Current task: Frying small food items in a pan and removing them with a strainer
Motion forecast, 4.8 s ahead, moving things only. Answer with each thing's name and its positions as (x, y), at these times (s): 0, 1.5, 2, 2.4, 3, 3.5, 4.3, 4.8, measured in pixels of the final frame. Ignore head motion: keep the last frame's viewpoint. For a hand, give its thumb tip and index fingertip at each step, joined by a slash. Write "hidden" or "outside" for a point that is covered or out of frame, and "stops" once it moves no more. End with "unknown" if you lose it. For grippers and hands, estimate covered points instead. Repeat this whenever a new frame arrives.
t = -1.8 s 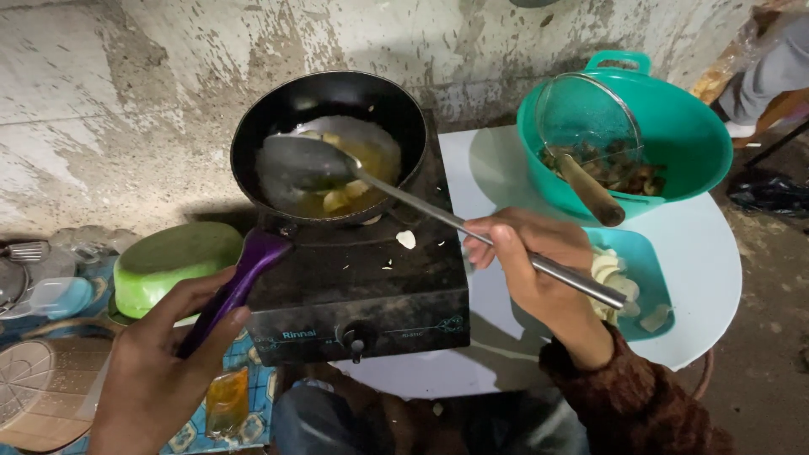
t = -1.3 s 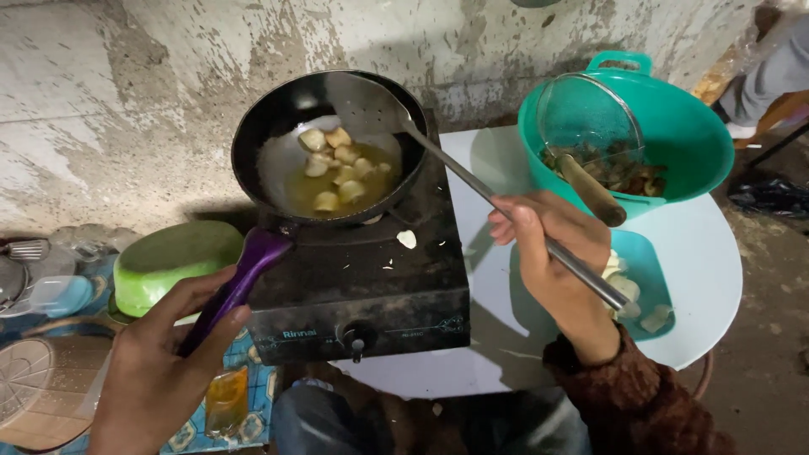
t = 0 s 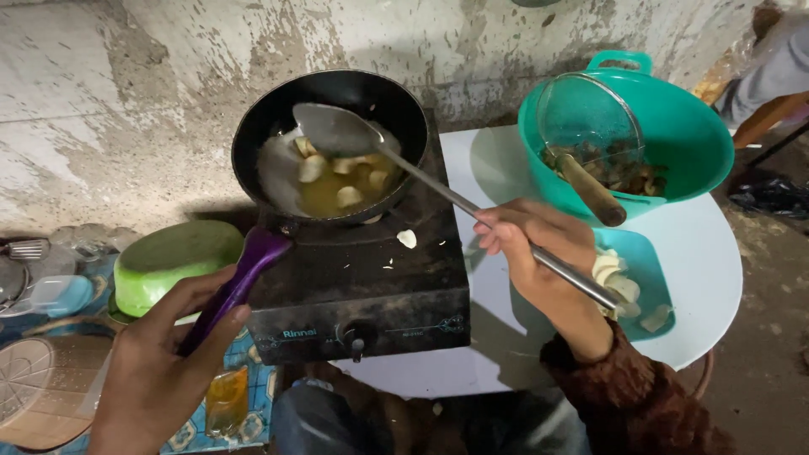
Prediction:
long metal spatula: (436, 186) (413, 195) (434, 217) (452, 192) (456, 179) (448, 204) (479, 177) (459, 193)
right hand: (499, 222)/(480, 222) (474, 227)/(462, 243) (512, 240)/(491, 248) (519, 221)/(501, 238) (513, 207)/(499, 244) (534, 224)/(502, 228) (549, 203)/(526, 227) (519, 218)/(506, 252)

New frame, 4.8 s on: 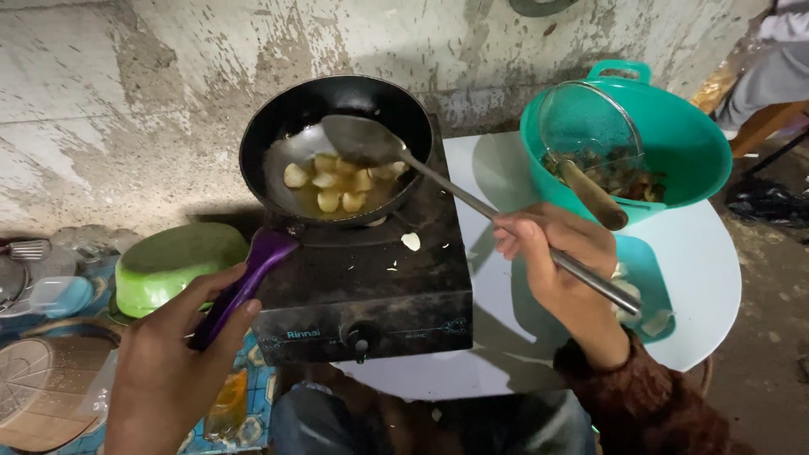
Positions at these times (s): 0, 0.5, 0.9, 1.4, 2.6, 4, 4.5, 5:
long metal spatula: (461, 195) (470, 201) (458, 218) (480, 187) (462, 204) (439, 216) (458, 176) (445, 197)
right hand: (520, 219)/(507, 253) (556, 222)/(521, 226) (535, 232)/(506, 239) (543, 215)/(518, 235) (529, 223)/(505, 242) (520, 234)/(492, 241) (520, 212)/(505, 245) (516, 218)/(489, 229)

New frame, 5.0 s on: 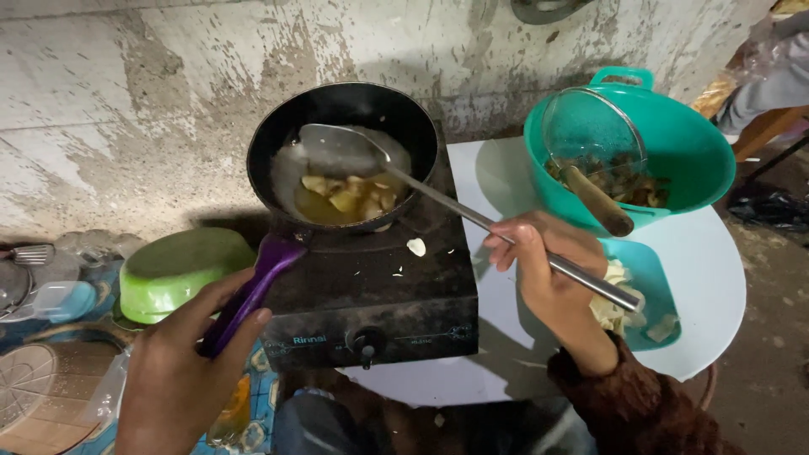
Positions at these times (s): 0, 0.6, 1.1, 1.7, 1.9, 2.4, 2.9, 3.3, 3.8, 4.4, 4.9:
long metal spatula: (451, 203) (458, 205) (476, 185) (448, 208) (440, 221) (461, 193) (467, 194) (466, 183) (447, 195) (459, 217) (464, 201)
right hand: (522, 224)/(495, 234) (522, 227)/(502, 250) (533, 220)/(516, 241) (530, 232)/(496, 240) (528, 237)/(495, 244) (520, 234)/(509, 259) (524, 224)/(515, 261) (524, 213)/(506, 236) (514, 218)/(488, 219) (558, 232)/(519, 233) (535, 233)/(520, 254)

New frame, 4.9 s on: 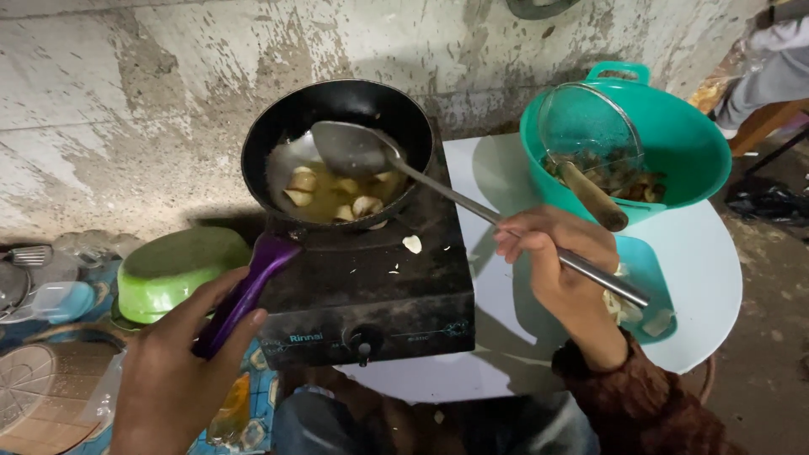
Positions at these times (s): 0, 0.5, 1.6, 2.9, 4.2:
long metal spatula: (459, 200) (465, 192) (451, 196) (473, 175) (463, 199)
right hand: (530, 231)/(515, 252) (524, 222)/(516, 257) (513, 223)/(502, 255) (533, 213)/(515, 242) (528, 229)/(521, 259)

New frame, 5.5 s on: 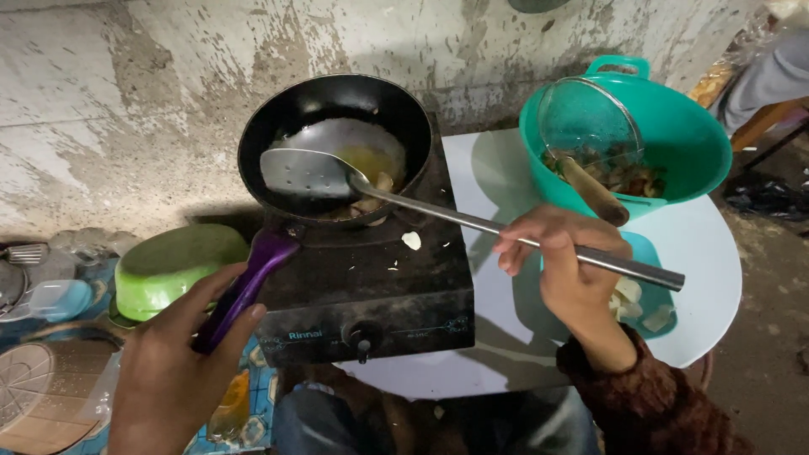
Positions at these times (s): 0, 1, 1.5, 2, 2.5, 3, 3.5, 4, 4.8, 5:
long metal spatula: (447, 215) (462, 187) (456, 195) (466, 200) (494, 213) (473, 195) (485, 210) (500, 210) (508, 204) (510, 207)
left hand: (254, 313)/(240, 268) (257, 312)/(241, 268) (254, 304)/(239, 268) (275, 264)/(271, 255) (510, 204)/(491, 183) (682, 193)/(658, 191) (635, 222)/(600, 193) (593, 193)/(573, 201) (590, 179)/(589, 157) (596, 182)/(595, 183)
right hand: (549, 228)/(506, 233) (524, 224)/(512, 250) (518, 228)/(501, 247) (526, 244)/(498, 245) (521, 239)/(505, 233) (534, 237)/(527, 248) (540, 242)/(537, 256) (540, 224)/(541, 244) (553, 228)/(559, 250) (561, 228)/(569, 252)

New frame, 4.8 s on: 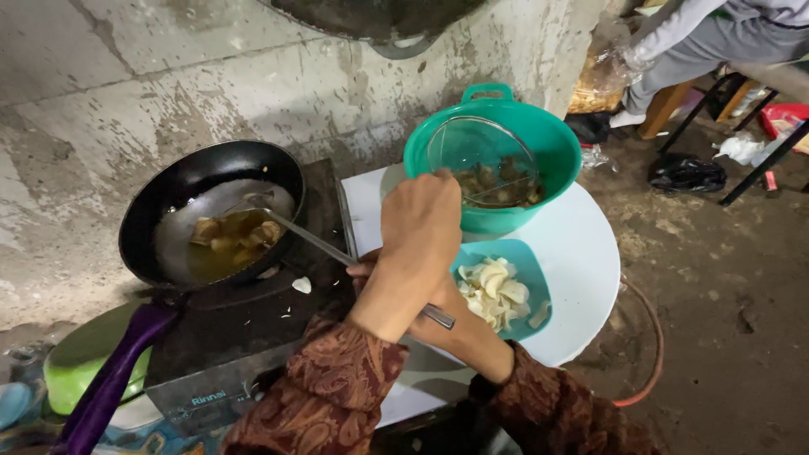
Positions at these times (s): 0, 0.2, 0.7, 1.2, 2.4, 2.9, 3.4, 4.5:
long metal spatula: (331, 250) (333, 252) (329, 244) (393, 285) (328, 251) (327, 253) (319, 252) (308, 244)
wire mesh strainer with wooden handle: (474, 168) (478, 165) (481, 156) (436, 133) (263, 202) (209, 223) (167, 235) (128, 185)
left hand: (433, 208)/(435, 187) (435, 210)/(440, 210) (419, 226)/(416, 206) (341, 238)/(338, 236) (86, 438)/(101, 382) outside/(65, 442) outside outside
right hand: (372, 264)/(391, 281) (379, 263)/(399, 281) (375, 264)/(400, 285) (365, 281)/(355, 262) (356, 278)/(347, 271) (353, 275)/(348, 278) (350, 275)/(346, 267) (346, 265)/(346, 270)

